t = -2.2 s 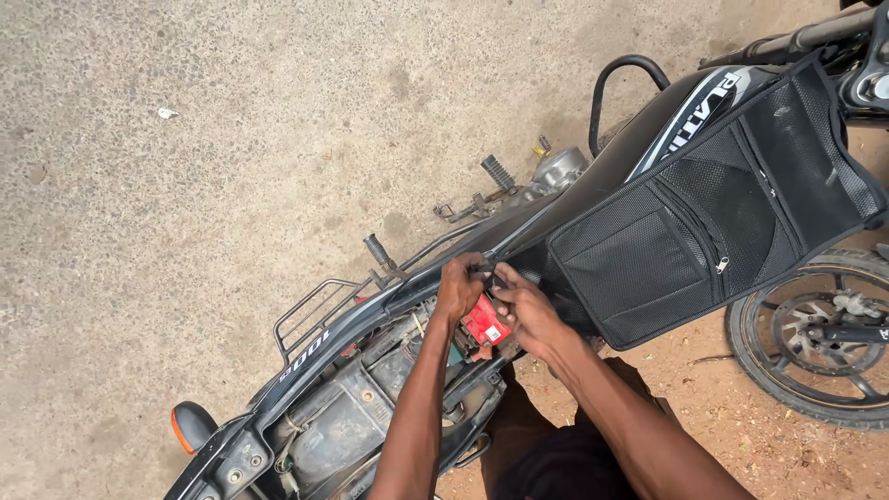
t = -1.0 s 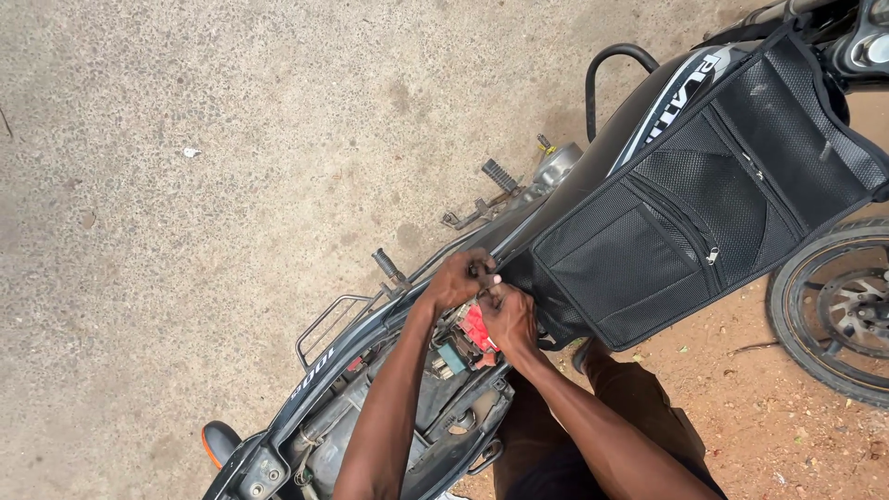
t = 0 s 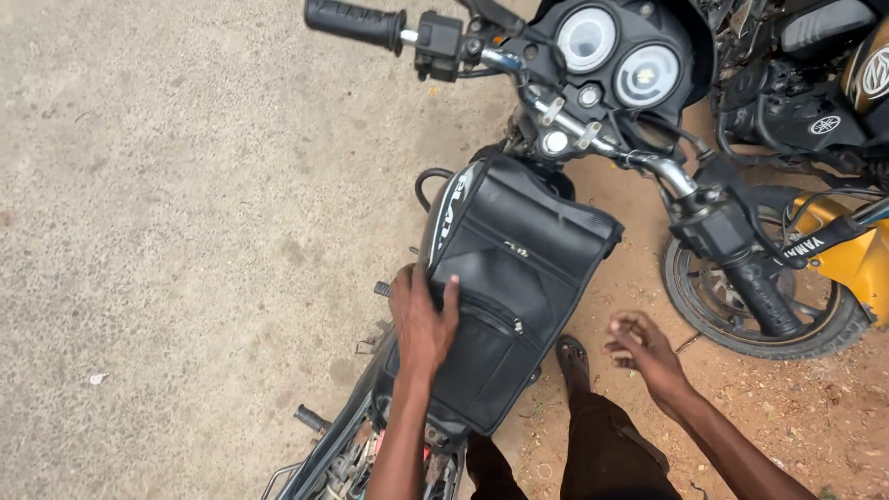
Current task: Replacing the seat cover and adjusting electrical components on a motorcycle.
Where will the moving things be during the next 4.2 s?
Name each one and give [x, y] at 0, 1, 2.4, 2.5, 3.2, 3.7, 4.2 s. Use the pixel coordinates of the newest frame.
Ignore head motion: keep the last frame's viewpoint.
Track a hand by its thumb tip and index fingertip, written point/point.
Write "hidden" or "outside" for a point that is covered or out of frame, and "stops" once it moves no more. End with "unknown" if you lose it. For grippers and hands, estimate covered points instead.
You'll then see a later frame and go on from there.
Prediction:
black zippered fuel tank cover with straps: [503, 294] [537, 301] [558, 246] [557, 248] [561, 217] [605, 121] [506, 210]
left hand: [451, 279]/[419, 259] [529, 177]/[505, 187] [551, 303]/[548, 327] [555, 291]/[553, 311] [581, 242]/[593, 253] outside [588, 203]/[554, 177]
right hand: [608, 328]/[604, 328] [633, 211]/[621, 215] [614, 193]/[626, 203] [612, 192]/[624, 204] [613, 179]/[618, 189] [593, 147]/[591, 151] [554, 238]/[553, 238]

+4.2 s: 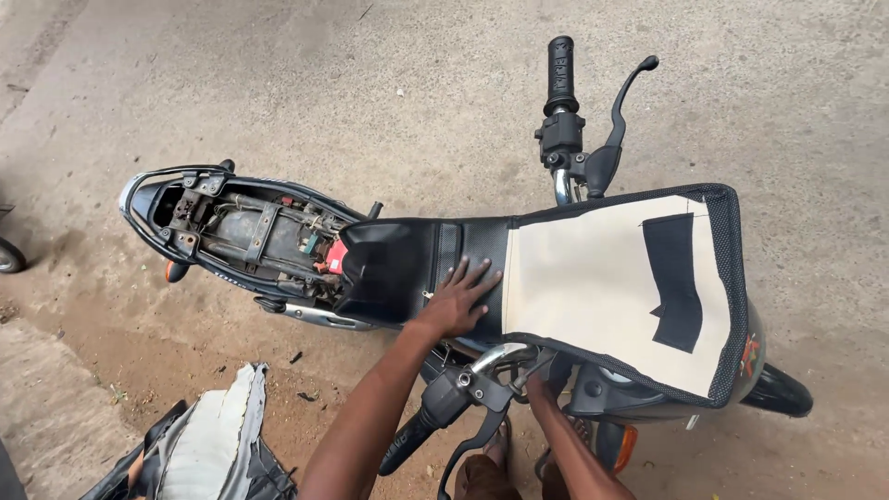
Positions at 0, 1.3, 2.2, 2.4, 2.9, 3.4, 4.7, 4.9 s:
black zippered fuel tank cover with straps: [503, 278] [482, 277] [414, 251] [398, 249] [386, 265] [362, 241] [391, 282] [390, 295]
left hand: [486, 309]/[499, 273] [439, 289]/[451, 254] [440, 326]/[438, 264] [437, 275]/[446, 248] [387, 247]/[386, 237] [438, 350]/[439, 346] [508, 337]/[508, 326] [485, 343]/[487, 339]
right hand: [523, 359]/[526, 360] [519, 354]/[526, 356] [503, 353]/[500, 353] [502, 344]/[500, 337] [499, 326]/[497, 323] [503, 323]/[498, 327] [477, 342]/[489, 333] [472, 320]/[479, 318]

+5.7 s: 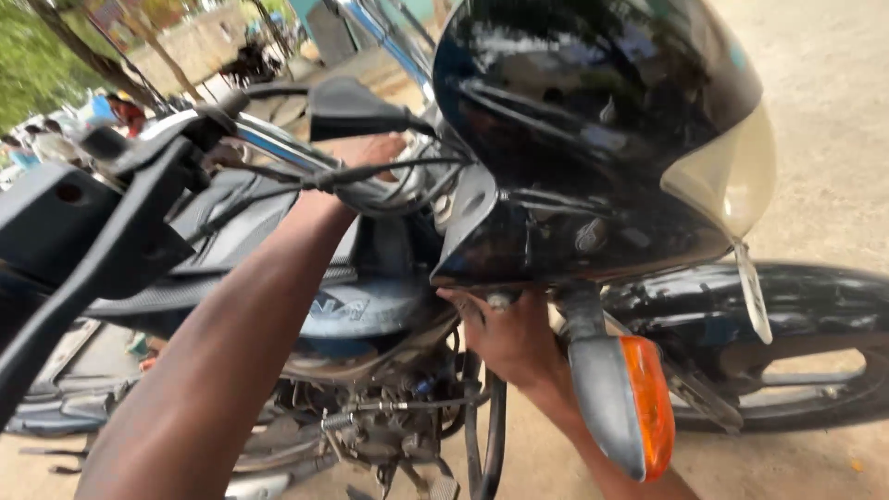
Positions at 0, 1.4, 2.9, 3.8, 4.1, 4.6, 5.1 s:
black zippered fuel tank cover with straps: [229, 236] [316, 184] [318, 181] [292, 180] [272, 185] [301, 180] [308, 164]
left hand: [397, 158]/[392, 147] [451, 189]/[451, 183] [425, 187]/[424, 192] [437, 191]/[437, 183] [424, 181]/[422, 181] [457, 250]/[449, 218] [547, 304]/[561, 284]
right hand: [440, 298]/[439, 287] [583, 318]/[583, 313] [551, 315]/[568, 293] [603, 323]/[580, 346] [580, 327]/[557, 349] [591, 346]/[572, 347] [634, 359]/[632, 348]

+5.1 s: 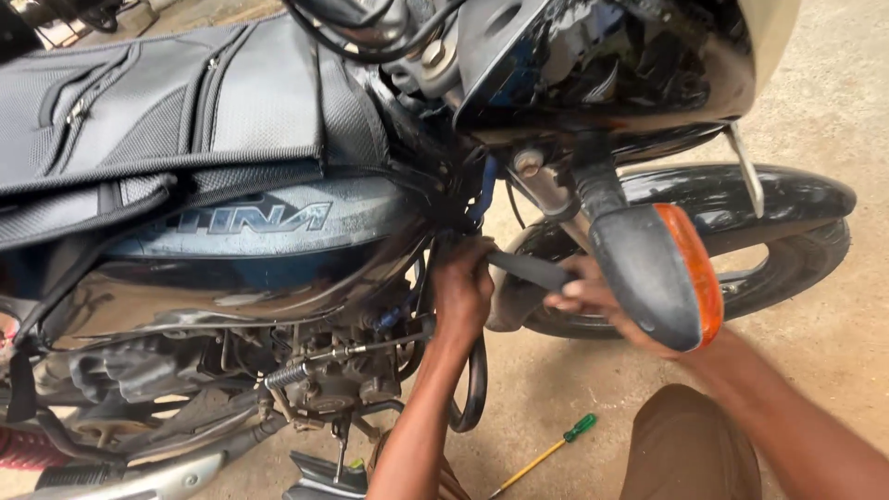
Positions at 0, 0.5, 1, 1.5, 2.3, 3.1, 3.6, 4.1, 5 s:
black zippered fuel tank cover with straps: [160, 125] [183, 133] [222, 153] [187, 164] [168, 144] [161, 153] [171, 170] [173, 171] [179, 159]
left hand: [483, 266]/[495, 243] [485, 278]/[493, 261] [482, 277]/[483, 260] [465, 280]/[466, 270] [453, 253]/[459, 253] [448, 253]/[454, 252] [449, 261]/[452, 254] [444, 265]/[450, 255] [460, 257]/[460, 259]
right hand: [584, 293]/[574, 287] [501, 311]/[518, 255] [520, 295]/[525, 322] [496, 253]/[490, 252] [471, 249]/[478, 226] [460, 252]/[451, 227] [466, 262]/[455, 208] [476, 255]/[473, 238] [530, 248]/[515, 269]

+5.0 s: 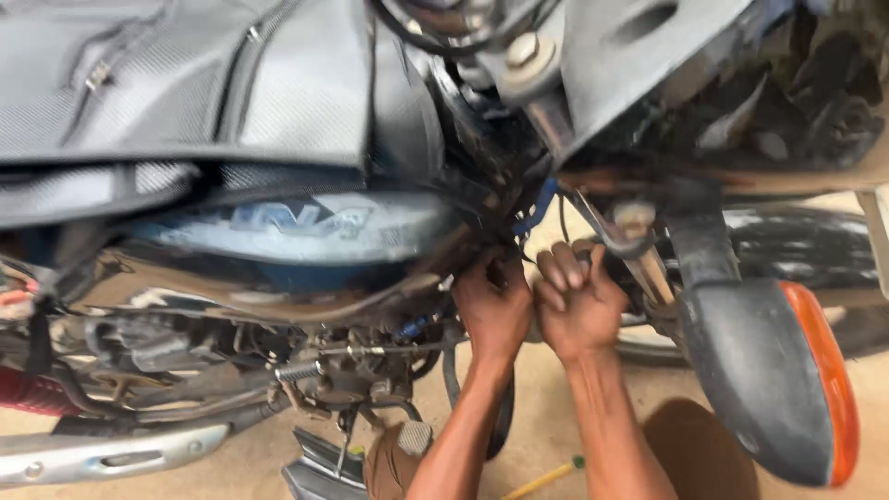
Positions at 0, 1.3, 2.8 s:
black zippered fuel tank cover with straps: [174, 97] [148, 111] [106, 77]
left hand: [514, 256]/[514, 257] [518, 272]/[529, 252] [506, 237]/[502, 229]
right hand: [607, 258]/[582, 283] [560, 296]/[553, 313] [533, 248]/[534, 243]

